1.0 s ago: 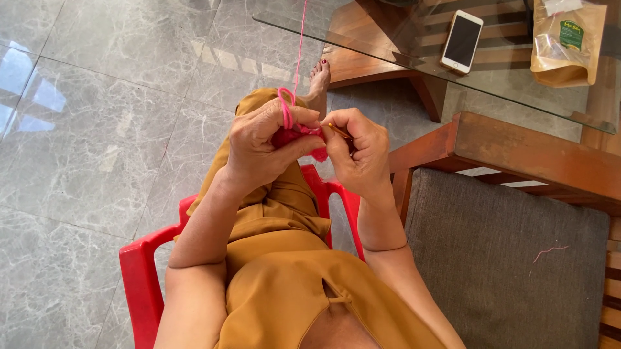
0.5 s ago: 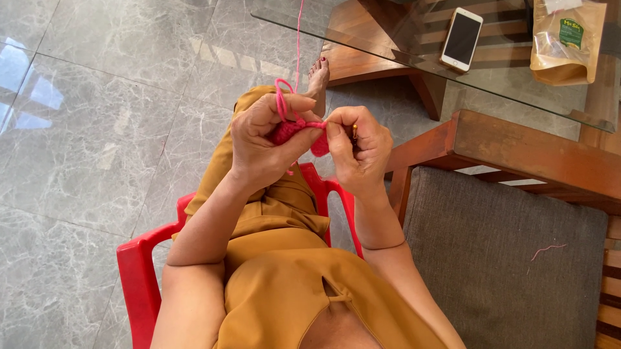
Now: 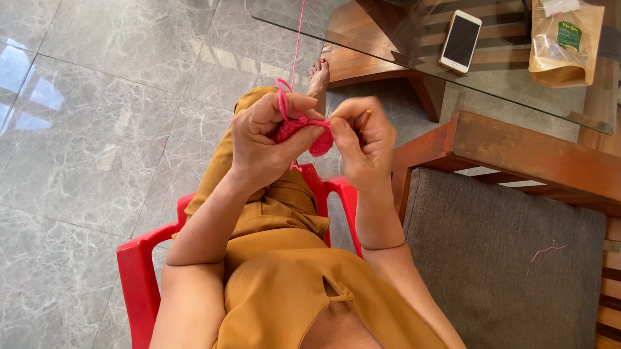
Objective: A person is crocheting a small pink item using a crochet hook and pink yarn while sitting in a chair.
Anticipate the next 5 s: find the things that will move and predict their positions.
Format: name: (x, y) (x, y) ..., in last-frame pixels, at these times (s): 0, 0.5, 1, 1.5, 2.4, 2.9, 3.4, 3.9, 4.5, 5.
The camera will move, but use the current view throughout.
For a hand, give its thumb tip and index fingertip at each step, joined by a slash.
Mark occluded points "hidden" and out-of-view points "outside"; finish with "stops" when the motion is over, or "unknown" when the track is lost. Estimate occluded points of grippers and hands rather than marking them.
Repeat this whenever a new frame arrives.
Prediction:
orange crochet hook: (364, 121) (397, 133) (382, 143) (381, 145) (357, 113) (378, 136) (348, 151) (360, 139) (381, 126) (379, 129)
pink crochet piece: (305, 134) (314, 145) (314, 158) (312, 159) (300, 138) (296, 135) (300, 123) (307, 137) (310, 147) (307, 148)
left hand: (319, 131)/(310, 103) (309, 125)/(303, 106) (309, 131)/(308, 117) (308, 133)/(305, 120) (317, 141)/(302, 105) (317, 128)/(305, 108) (311, 120)/(290, 85) (318, 122)/(311, 99) (314, 127)/(311, 111) (316, 132)/(311, 115)
right hand: (334, 117)/(330, 120) (404, 132)/(380, 129) (381, 142)/(364, 138) (374, 141)/(359, 140) (355, 113)/(348, 114) (349, 128)/(351, 127) (321, 136)/(324, 130) (339, 134)/(343, 125) (372, 129)/(366, 121) (360, 132)/(360, 124)

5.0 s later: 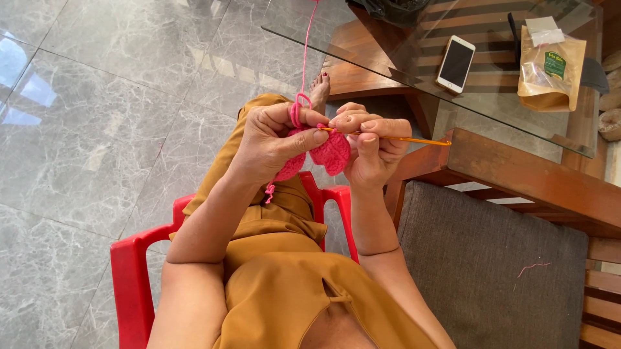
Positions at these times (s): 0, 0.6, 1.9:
orange crochet hook: (386, 137) (389, 147) (360, 141)
pink crochet piece: (316, 152) (327, 143) (324, 149)
left hand: (325, 138)/(320, 121) (335, 136)/(326, 107) (333, 131)/(267, 52)
right hand: (369, 138)/(368, 132) (368, 143)/(368, 135) (349, 148)/(342, 130)

